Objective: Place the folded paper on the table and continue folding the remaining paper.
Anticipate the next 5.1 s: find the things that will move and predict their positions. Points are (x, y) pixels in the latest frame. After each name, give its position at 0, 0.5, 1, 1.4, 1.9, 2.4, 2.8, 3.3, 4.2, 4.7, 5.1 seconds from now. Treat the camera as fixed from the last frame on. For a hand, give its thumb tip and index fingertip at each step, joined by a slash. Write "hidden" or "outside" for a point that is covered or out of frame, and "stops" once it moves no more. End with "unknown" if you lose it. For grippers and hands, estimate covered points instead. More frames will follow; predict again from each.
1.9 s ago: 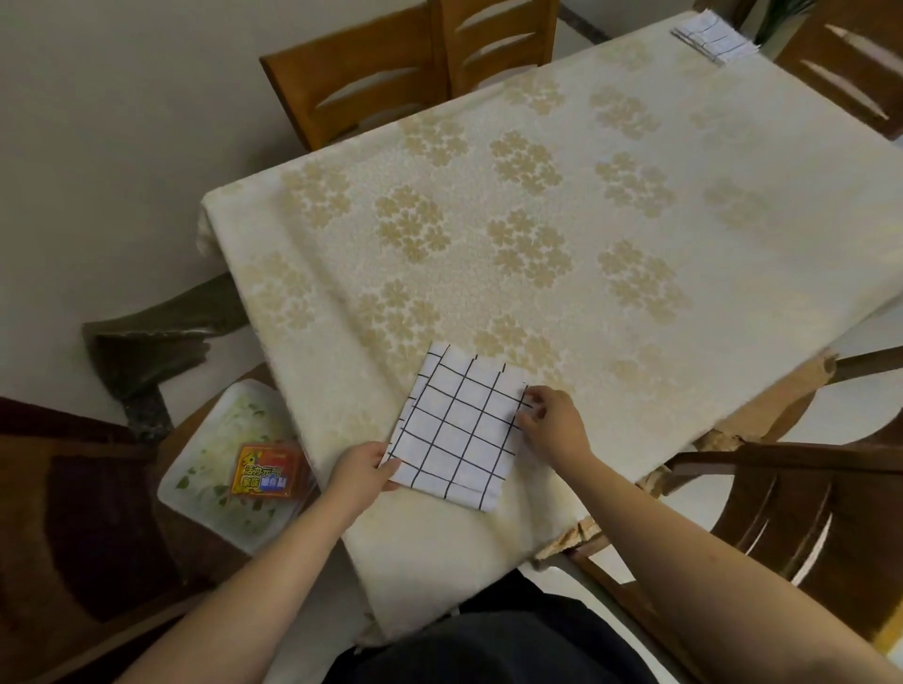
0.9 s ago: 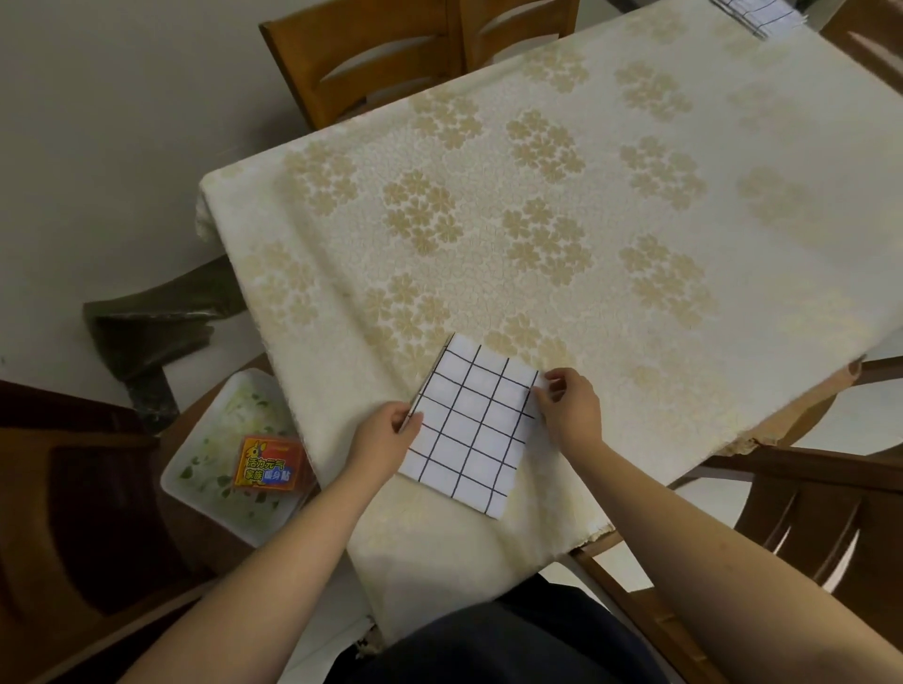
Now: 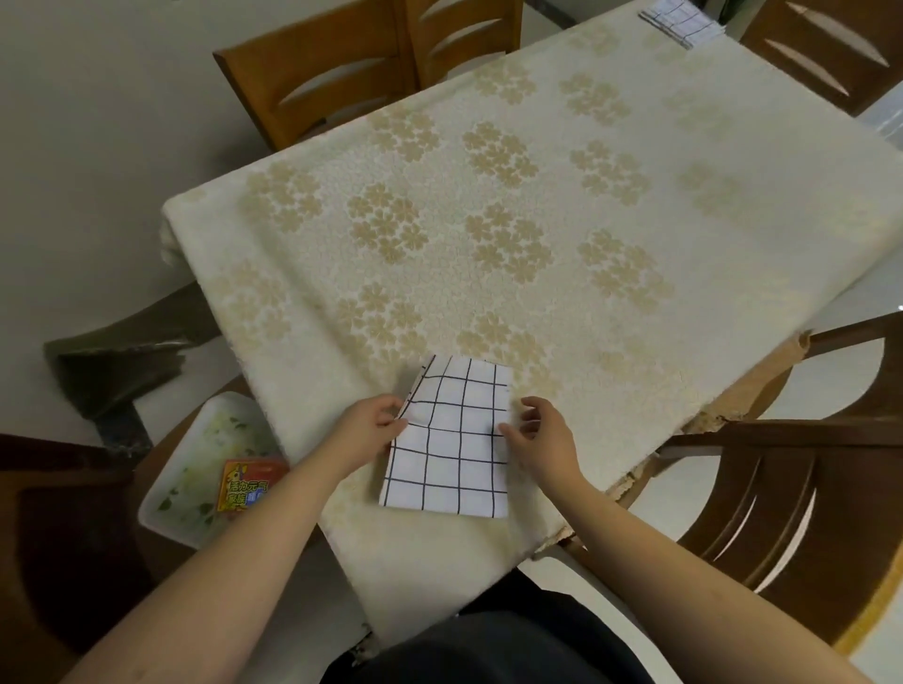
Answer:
folded white sheet with black grid pattern: (450, 436) (437, 429) (436, 439) (429, 434) (439, 433) (432, 433) (442, 501) (568, 628) outside outside outside
left hand: (407, 420)/(411, 408) (383, 421)/(390, 411) (362, 410)/(376, 411) (384, 419)/(378, 390) (395, 441)/(399, 430) (377, 431)/(384, 427) (374, 468)/(387, 476) (506, 564)/(508, 572) outside outside outside
right hand: (498, 424)/(521, 400) (473, 430)/(472, 430) (499, 396)/(481, 404) (469, 411)/(467, 412) (473, 423)/(475, 427) (469, 429)/(467, 422) (495, 507)/(495, 498) (641, 671)/(624, 670) outside outside outside

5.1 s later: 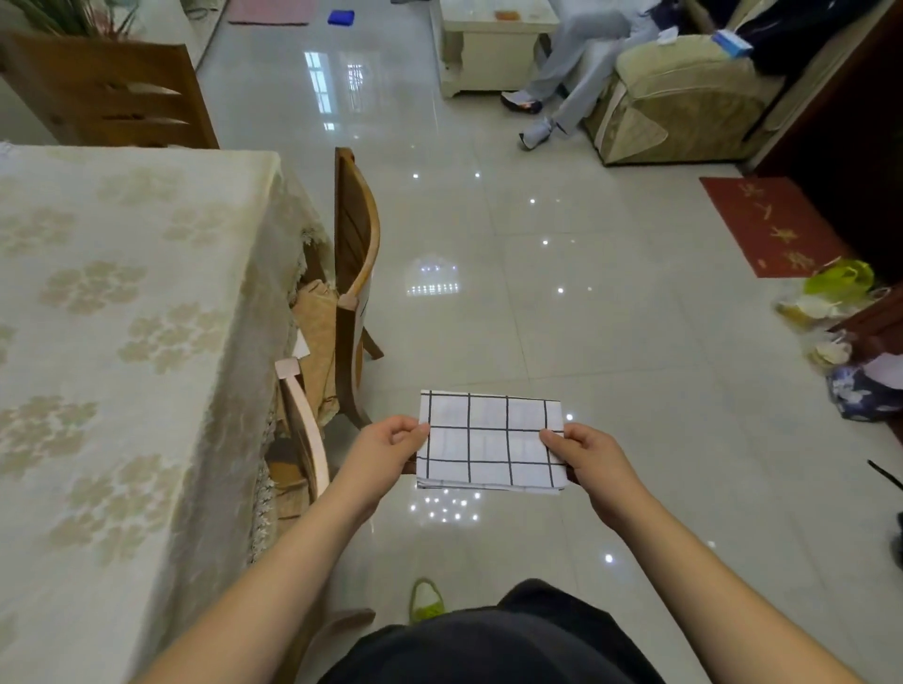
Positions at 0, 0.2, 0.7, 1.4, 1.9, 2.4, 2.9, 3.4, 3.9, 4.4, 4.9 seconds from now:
folded white sheet with black grid pattern: (491, 441) (491, 385) (506, 262) (444, 152) (413, 97) (380, 57) (311, 27) outside outside outside outside
left hand: (425, 428)/(430, 442) (432, 371)/(434, 390) (461, 250)/(465, 265) (404, 153)/(406, 161) (380, 98)/(384, 109) (355, 62)/(355, 58) (289, 35)/(288, 35) (239, 5)/(242, 6) outside outside outside
right hand: (541, 436)/(561, 456) (535, 377)/(541, 396) (540, 258)/(546, 264) (470, 142)/(472, 148) (433, 89)/(438, 90) (398, 52)/(399, 53) (329, 20)/(328, 19) outside outside outside outside

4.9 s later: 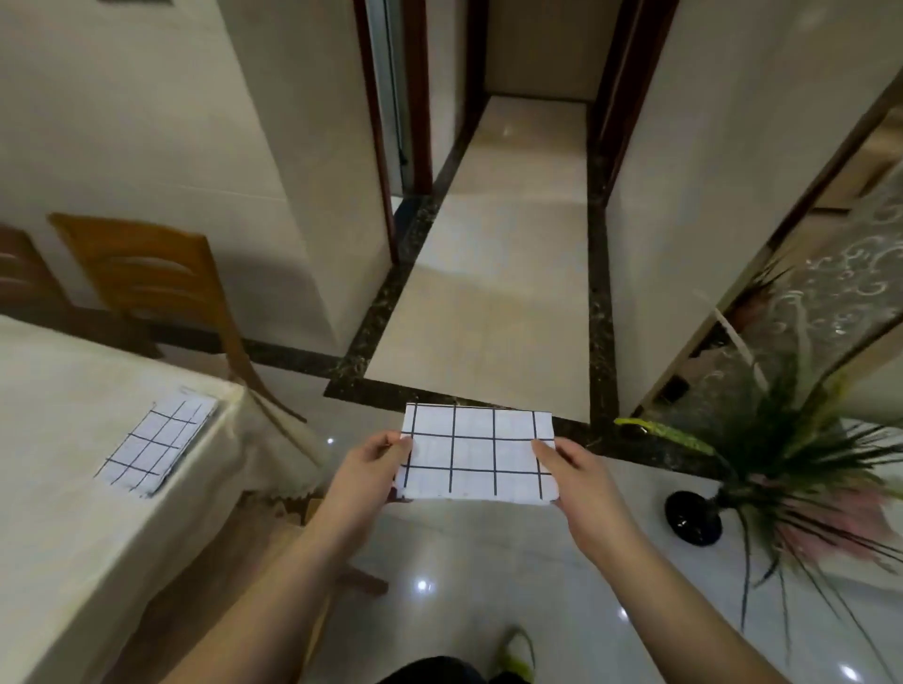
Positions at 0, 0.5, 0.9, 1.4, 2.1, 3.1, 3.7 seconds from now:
folded white sheet with black grid pattern: (476, 453) (390, 351) (286, 333) (218, 363) (158, 421) (159, 433) (165, 440)
left hand: (409, 439)/(422, 452) (326, 350)/(340, 359) (226, 352)/(241, 360) (170, 398)/(183, 403) (107, 462)/(115, 468) (159, 444)/(121, 440) (160, 447)/(115, 459)
right hand: (528, 441)/(527, 461) (433, 337)/(427, 340) (323, 309)/(315, 311) (239, 329)/(239, 334) (187, 385)/(184, 382) (161, 428)/(149, 428) (174, 437)/(164, 419)

